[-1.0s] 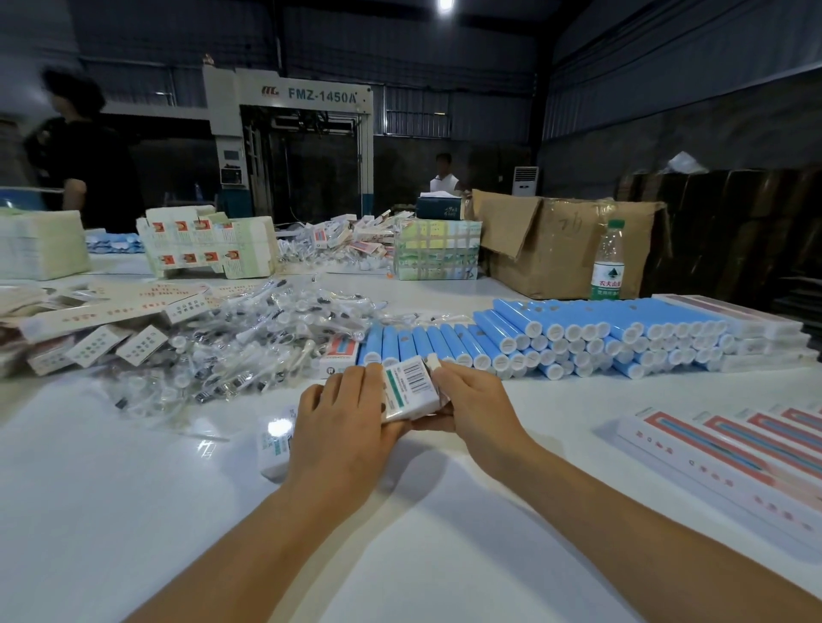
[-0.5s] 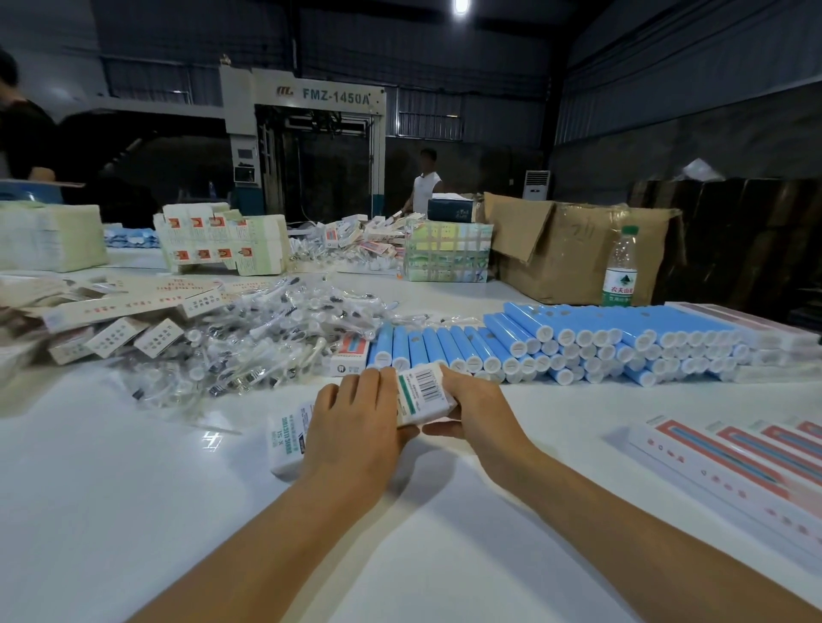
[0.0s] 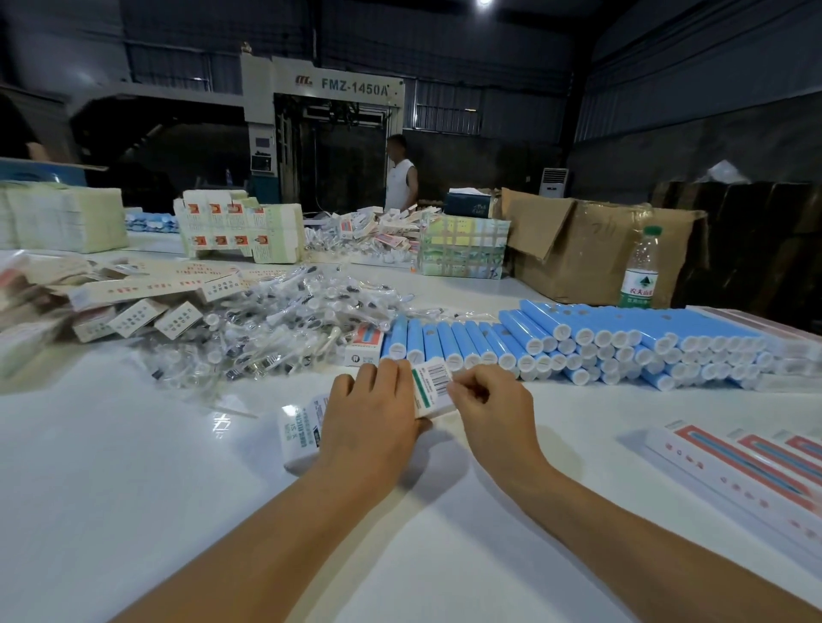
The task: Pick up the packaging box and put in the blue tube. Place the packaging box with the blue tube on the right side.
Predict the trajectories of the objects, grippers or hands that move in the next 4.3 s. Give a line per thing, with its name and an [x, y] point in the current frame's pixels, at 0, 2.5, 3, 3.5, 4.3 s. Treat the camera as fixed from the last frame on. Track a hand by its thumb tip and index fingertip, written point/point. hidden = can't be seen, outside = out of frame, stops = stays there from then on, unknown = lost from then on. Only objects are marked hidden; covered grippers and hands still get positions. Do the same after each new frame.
white printed packaging box: [367, 414] [745, 477] stops
left hand: [433, 399]/[404, 341] [409, 391]/[419, 400] unknown
right hand: [452, 385]/[450, 397] [532, 396]/[522, 395] unknown

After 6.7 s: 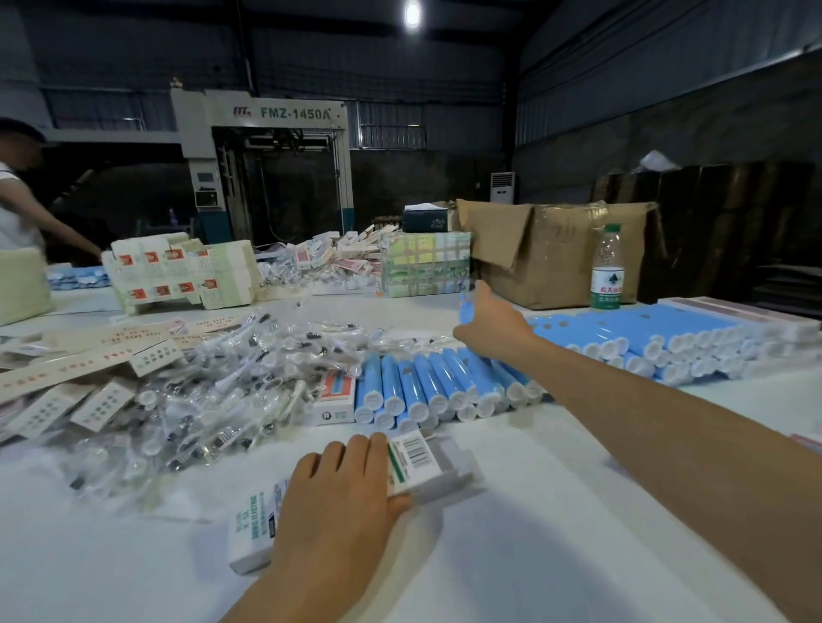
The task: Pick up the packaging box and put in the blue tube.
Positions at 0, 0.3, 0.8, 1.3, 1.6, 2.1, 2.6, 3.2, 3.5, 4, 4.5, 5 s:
white printed packaging box: [344, 498] [350, 490] [348, 499] [345, 509] [347, 507] [339, 504] [329, 498] [361, 502] [353, 507] [344, 504] [354, 514] [364, 502]
blue tube: [470, 312] [517, 391] hidden hidden hidden hidden hidden hidden hidden hidden hidden hidden
brush head in clear wrapper: hidden hidden hidden hidden hidden [293, 375] [485, 402] [465, 440] hidden hidden hidden hidden
left hand: [425, 483]/[394, 417] [417, 474]/[375, 418] [408, 508]/[367, 452] [414, 488]/[383, 435] [407, 494]/[377, 446] [396, 489]/[370, 438] [405, 471]/[367, 410] [423, 538]/[391, 468] [435, 479]/[397, 406] [425, 478]/[385, 409] [438, 486]/[401, 420] [450, 506]/[401, 438]
right hand: [463, 330]/[478, 287] [525, 365]/[566, 320] [466, 422]/[452, 442] [461, 405]/[448, 428] [337, 384]/[333, 391] [307, 373]/[310, 376] [518, 406]/[505, 394] [467, 439]/[466, 444] [470, 428]/[456, 382] [452, 460]/[452, 402] [451, 482]/[422, 461] [443, 454]/[432, 452]

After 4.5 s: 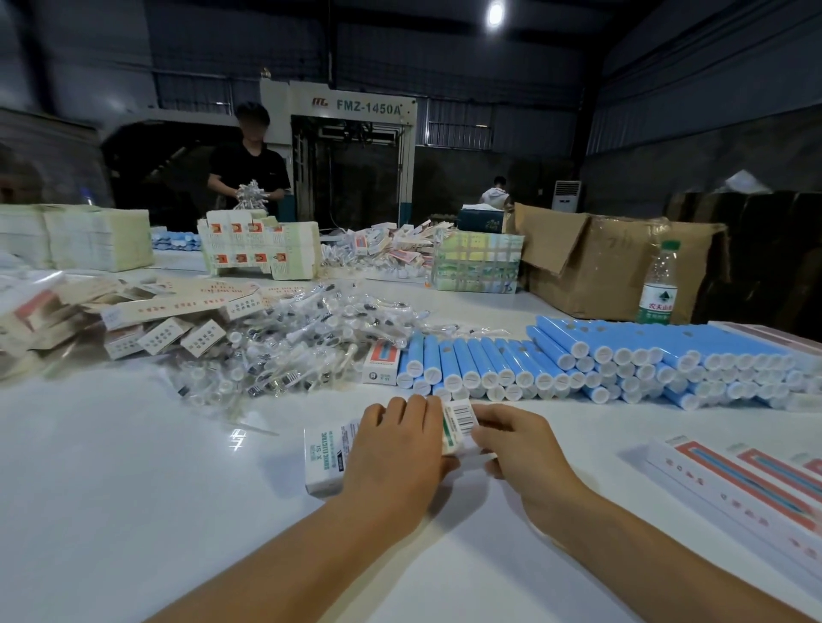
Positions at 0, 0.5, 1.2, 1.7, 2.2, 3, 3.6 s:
left hand: [462, 436]/[438, 379] [469, 454]/[436, 394] [455, 462]/[428, 406] [457, 476]/[432, 414] [461, 432]/[436, 367] [449, 430]/[424, 367] [464, 459]/[433, 393]
right hand: [473, 436]/[452, 412] [469, 411]/[460, 412] [477, 406]/[452, 404] [482, 430]/[454, 413] [476, 417]/[475, 425] [470, 432]/[473, 454] [466, 426]/[464, 431]

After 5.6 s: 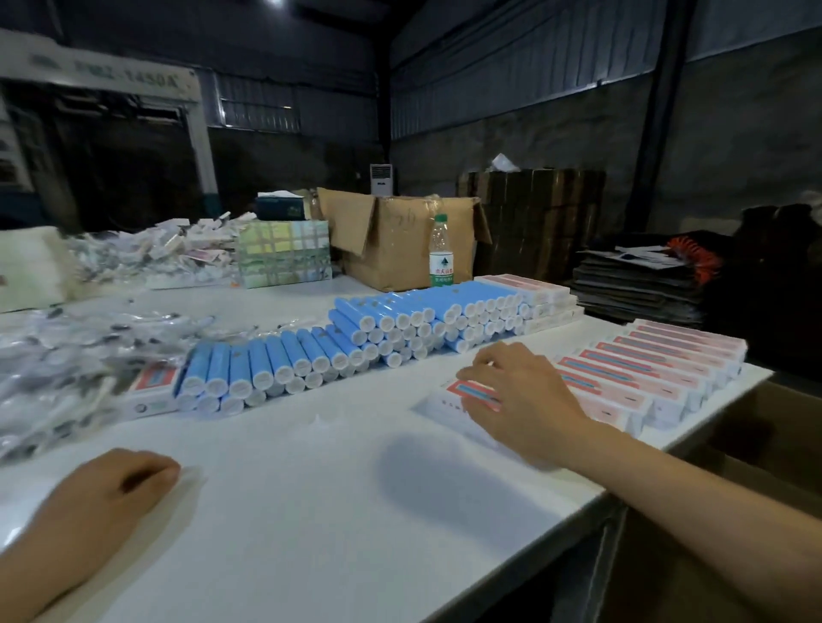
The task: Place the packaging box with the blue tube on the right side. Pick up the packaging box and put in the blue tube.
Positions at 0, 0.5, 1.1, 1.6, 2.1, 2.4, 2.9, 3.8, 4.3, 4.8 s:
white printed packaging box: [501, 419] [470, 422] stops
white printed packaging box: hidden hidden hidden outside outside [157, 430] [218, 445] [209, 458] [196, 459] [179, 460]
blue tube: hidden hidden hidden hidden hidden [335, 317] [335, 317] [319, 303] [312, 298] [332, 362]
left hand: [171, 482]/[172, 487] [172, 464]/[182, 471] unknown
right hand: [458, 390]/[449, 367] [284, 436]/[288, 454] unknown

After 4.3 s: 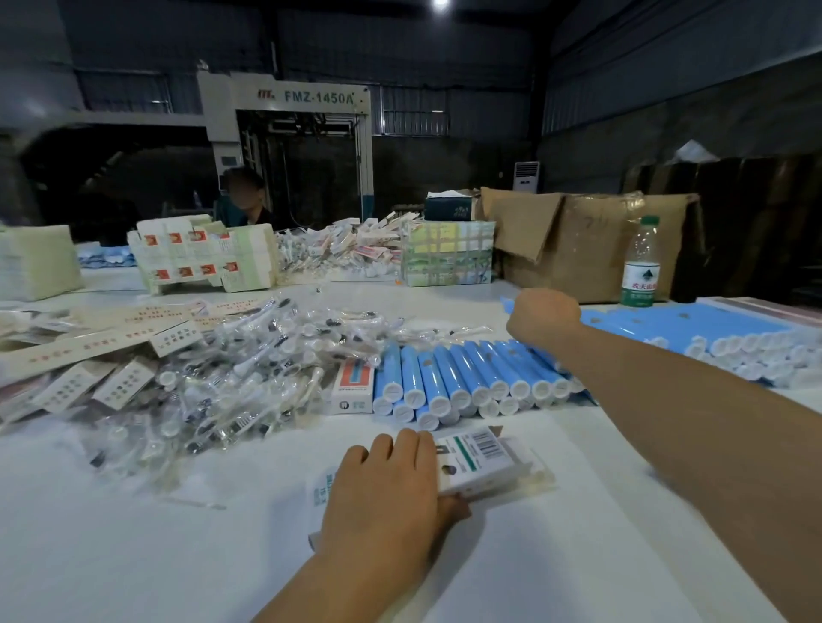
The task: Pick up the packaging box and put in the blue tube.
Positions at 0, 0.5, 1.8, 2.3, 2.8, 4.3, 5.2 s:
white printed packaging box: [414, 482] [402, 481] hidden hidden [402, 473] [404, 456] [406, 491]
blue tube: [516, 310] [562, 397] hidden hidden hidden hidden hidden
brush head in clear wrapper: hidden hidden hidden [230, 408] [377, 305] hidden hidden
left hand: [477, 487]/[432, 431] [461, 475]/[418, 416] unknown
right hand: [527, 318]/[527, 325] [576, 373]/[626, 332] [253, 410]/[251, 414] [272, 430]/[255, 415] [386, 283]/[384, 274] [506, 436]/[493, 405] [495, 450]/[485, 450]

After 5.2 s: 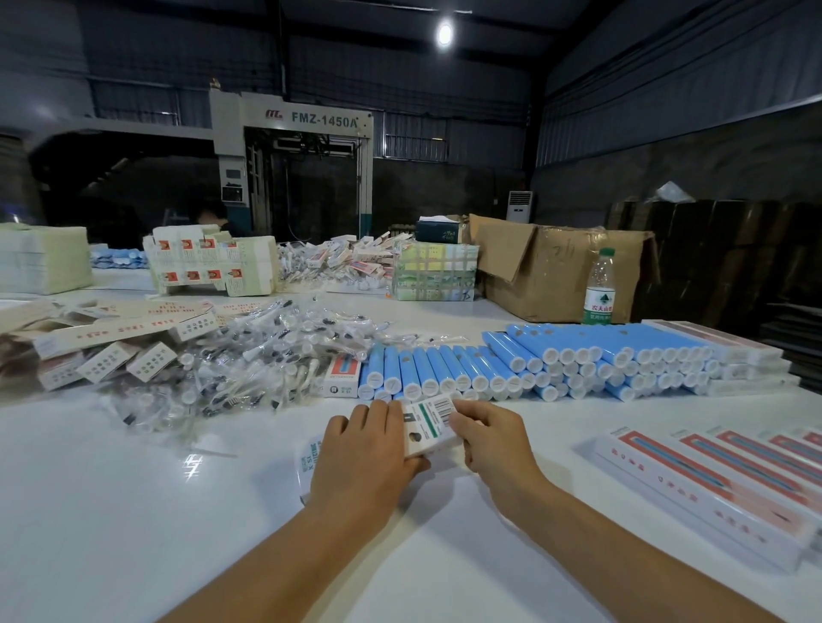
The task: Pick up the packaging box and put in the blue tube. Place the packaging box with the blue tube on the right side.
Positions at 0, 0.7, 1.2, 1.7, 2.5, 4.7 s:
white printed packaging box: [379, 444] [396, 438] [389, 439] [388, 442] [374, 444] [702, 498]
left hand: [432, 442]/[398, 384] [451, 441]/[414, 382] [422, 485]/[388, 426] [428, 470]/[395, 412] [427, 438]/[394, 385] [381, 412]/[388, 419]
right hand: [449, 417]/[439, 413] [458, 403]/[444, 393] [458, 400]/[437, 389] [461, 416]/[450, 379] [456, 423]/[457, 434] [674, 464]/[659, 429]

